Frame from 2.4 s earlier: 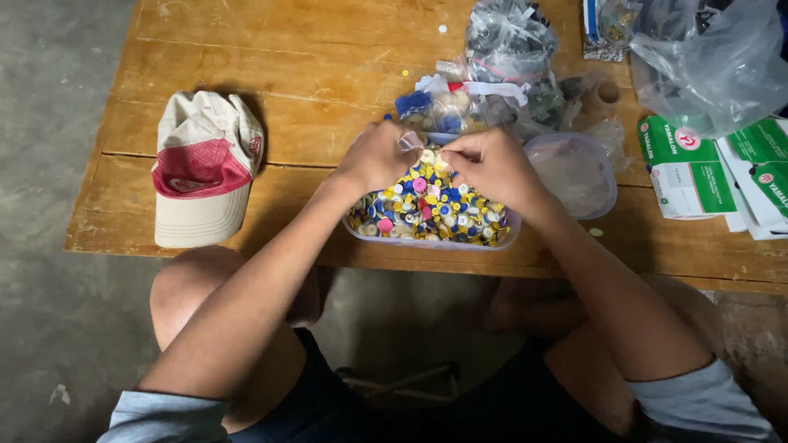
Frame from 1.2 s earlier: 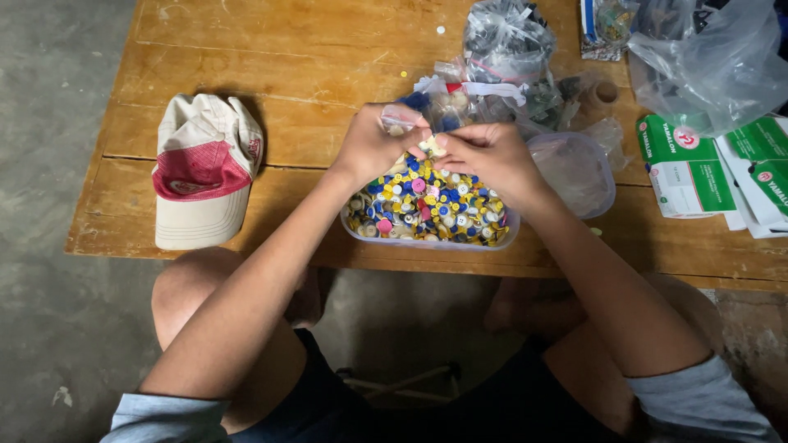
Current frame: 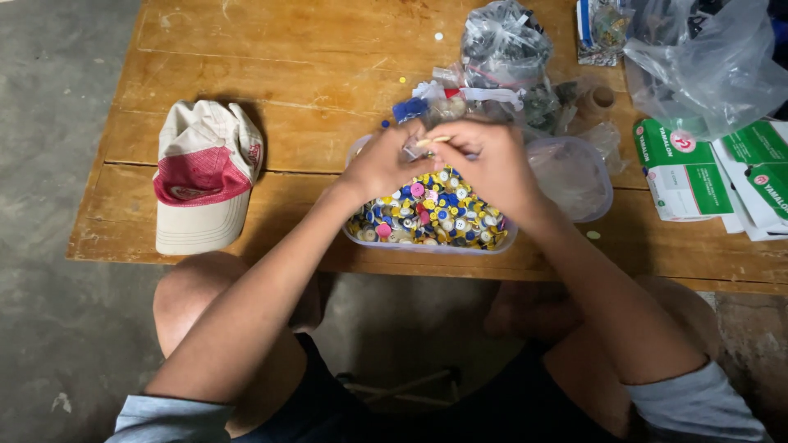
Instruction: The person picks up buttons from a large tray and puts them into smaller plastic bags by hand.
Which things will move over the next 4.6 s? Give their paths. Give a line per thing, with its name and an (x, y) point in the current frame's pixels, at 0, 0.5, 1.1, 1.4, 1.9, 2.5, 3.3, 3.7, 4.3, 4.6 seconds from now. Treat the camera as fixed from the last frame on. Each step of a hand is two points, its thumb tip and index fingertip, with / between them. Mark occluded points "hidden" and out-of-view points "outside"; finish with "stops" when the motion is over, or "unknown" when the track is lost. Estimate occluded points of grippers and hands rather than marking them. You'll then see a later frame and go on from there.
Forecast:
small zip bag of cream buttons: (412, 149) (416, 156) (419, 155) (419, 157) (404, 132) (403, 166) (413, 164) (415, 160) (420, 157) (425, 157)
pinch of cream buttons: (431, 141) (430, 151) (422, 154) (418, 155) hidden hidden hidden hidden hidden hidden
left hand: (436, 163)/(429, 153) (439, 175)/(434, 158) (448, 180)/(451, 159) (452, 185)/(453, 156) (424, 141)/(420, 155) (421, 176)/(407, 184) (430, 165)/(419, 192) (430, 166)/(417, 180) (442, 164)/(417, 184) (442, 160)/(409, 185)
right hand: (436, 141)/(424, 133) (431, 152)/(412, 136) (429, 144)/(420, 130) (431, 144)/(425, 134) (447, 173)/(457, 170) (429, 149)/(437, 171) (427, 162)/(447, 170) (427, 168)/(430, 164) (443, 170)/(434, 167) (448, 175)/(437, 170)

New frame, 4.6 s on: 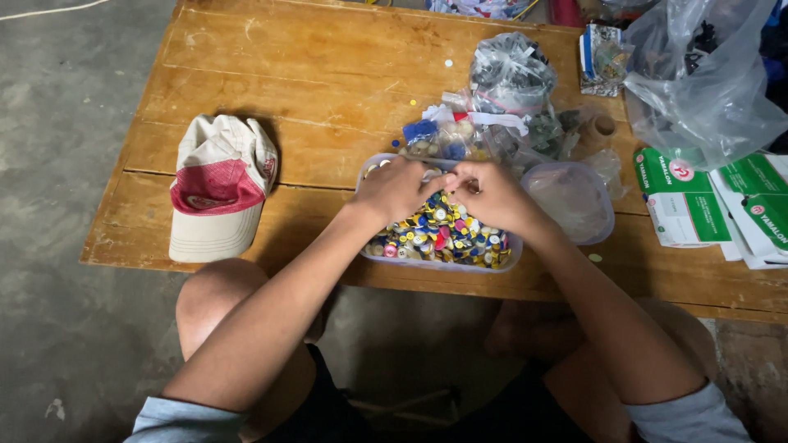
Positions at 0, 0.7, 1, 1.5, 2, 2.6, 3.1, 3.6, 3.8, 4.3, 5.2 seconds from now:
small zip bag of cream buttons: (435, 177) (429, 186) (434, 187) (431, 184) (445, 172) (488, 120) (494, 102) (498, 118) stops
left hand: (452, 180)/(419, 203) (460, 169)/(444, 190) (460, 164)/(441, 180) (442, 161)/(439, 170) (443, 144)/(446, 154) (419, 189)/(428, 182) (437, 206)/(435, 196) (438, 205)/(430, 198) (439, 206)/(430, 198) (436, 228)/(435, 194) (432, 172)/(443, 165)
right hand: (456, 195)/(446, 190) (448, 169)/(444, 167) (449, 170)/(449, 162) (451, 163)/(449, 154) (464, 146)/(464, 150) (509, 109)/(510, 107) (506, 99)/(509, 96) (528, 123)/(537, 122) (549, 158)/(555, 156) (550, 183)/(563, 187) (471, 163)/(468, 156)

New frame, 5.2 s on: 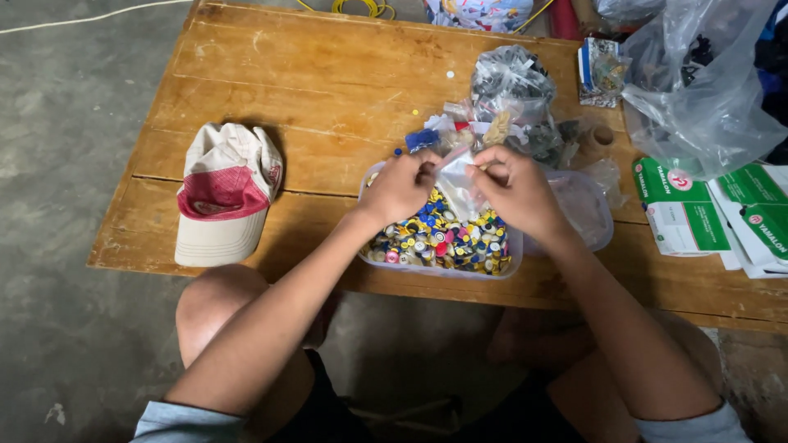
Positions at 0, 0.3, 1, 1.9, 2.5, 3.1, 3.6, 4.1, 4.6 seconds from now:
small clear zip bag: (457, 182) (456, 173) (455, 151) (443, 141) (487, 173) (500, 145) (494, 153) (442, 174) (438, 179)
left hand: (435, 181)/(446, 174) (442, 165)/(443, 158) (430, 131)/(434, 136) (439, 168)/(452, 150) (461, 161)/(459, 144) (458, 152)/(461, 146) (455, 158)/(462, 157) (437, 110)/(465, 145) (455, 164)/(450, 190)
right hand: (473, 172)/(470, 165) (471, 171)/(471, 163) (477, 144)/(458, 158) (464, 148)/(466, 141) (465, 158)/(464, 137) (472, 160)/(469, 152) (479, 185)/(465, 164) (475, 160)/(470, 156) (454, 183)/(442, 180)

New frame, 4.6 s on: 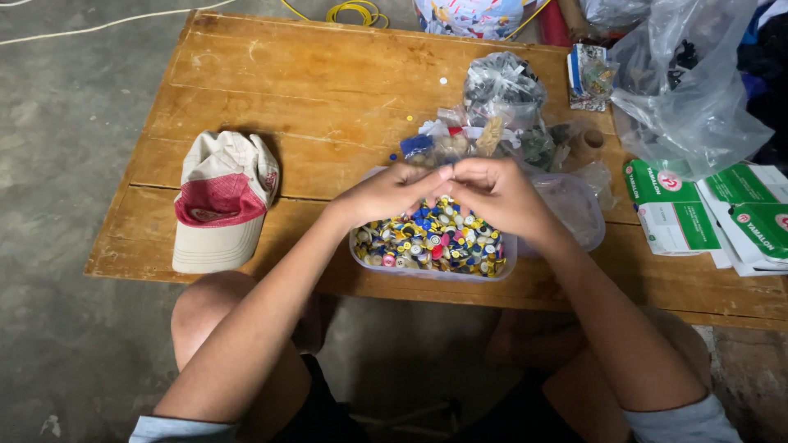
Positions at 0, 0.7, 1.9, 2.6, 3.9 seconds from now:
small clear zip bag: (431, 182) (405, 175) (408, 198) (425, 190) (417, 194)
left hand: (447, 168)/(443, 193) (428, 174)/(424, 170) (417, 220)/(421, 191) (437, 209)/(437, 187) (433, 212)/(422, 189)
right hand: (447, 186)/(435, 183) (438, 217)/(434, 208) (428, 223)/(426, 218) (447, 194)/(441, 183) (467, 219)/(462, 210)

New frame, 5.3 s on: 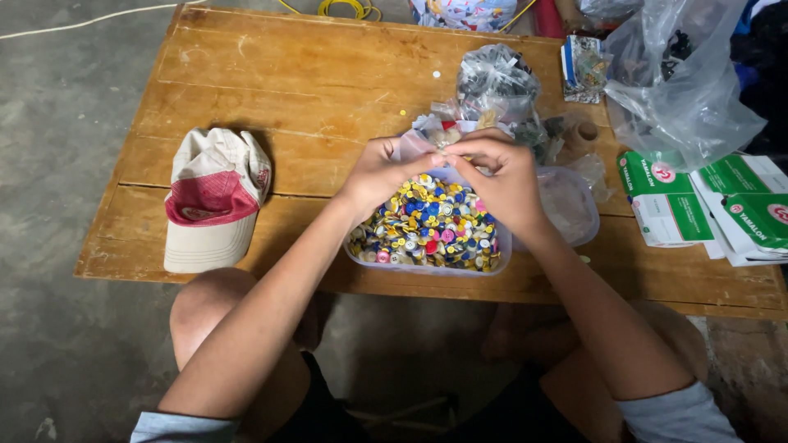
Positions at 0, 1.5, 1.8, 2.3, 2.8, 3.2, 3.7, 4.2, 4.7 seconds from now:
small clear zip bag: (416, 146) (435, 162) (430, 160) (435, 158) (426, 179) (425, 180) (421, 170) (419, 167) (412, 180)
small white button: hidden hidden hidden hidden (446, 195) (440, 176) hidden hidden hidden
left hand: (447, 157)/(444, 153) (448, 157)/(456, 173) (443, 154)/(450, 180) (437, 138)/(439, 166) (442, 202)/(438, 170) (440, 203)/(436, 169) (439, 187)/(429, 168) (438, 178)/(424, 172) (424, 199)/(411, 184)
right hand: (450, 160)/(448, 146) (441, 172)/(443, 164) (442, 168)/(432, 173) (446, 211)/(441, 202) (452, 201)/(449, 188) (448, 181)/(444, 165) (459, 182)/(449, 171) (468, 215)/(471, 214) (458, 208)/(458, 201)

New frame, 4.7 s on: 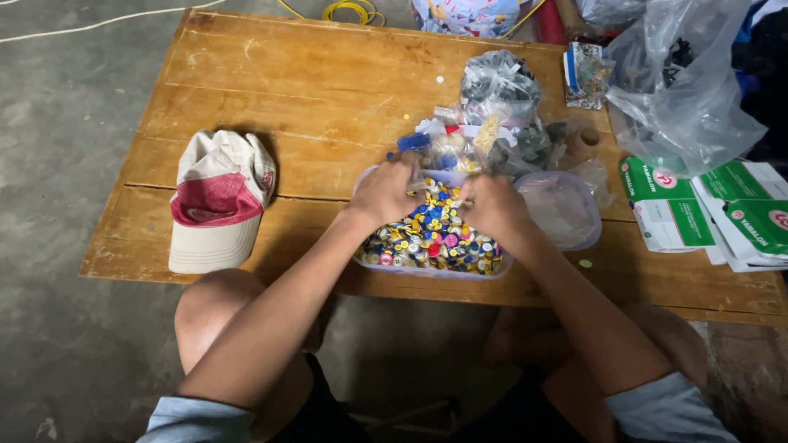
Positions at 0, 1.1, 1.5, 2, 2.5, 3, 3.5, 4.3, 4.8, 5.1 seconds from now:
small clear zip bag: (415, 182) (422, 186) (412, 175) (419, 174) (412, 159) (406, 156) (419, 168) (415, 194) (416, 167) (403, 198)
small whitish button: hidden (436, 183) (438, 176) (442, 165) (447, 156) (445, 156) hidden hidden hidden hidden
left hand: (427, 200)/(414, 186) (419, 198)/(423, 199) (432, 176)/(437, 173) (422, 170)/(433, 174) (441, 154)/(450, 150) (449, 155)/(449, 149) (453, 178)/(450, 166) (439, 145)/(452, 161) (439, 162)/(438, 172) (426, 144)/(427, 167)
right hand: (461, 210)/(460, 204) (440, 191)/(436, 184) (446, 187)/(443, 175) (449, 176)/(443, 162) (454, 166)/(447, 152) (448, 167)/(445, 152) (446, 173)/(438, 159) (435, 176)/(426, 173) (443, 225)/(450, 215) (442, 231)/(446, 220)

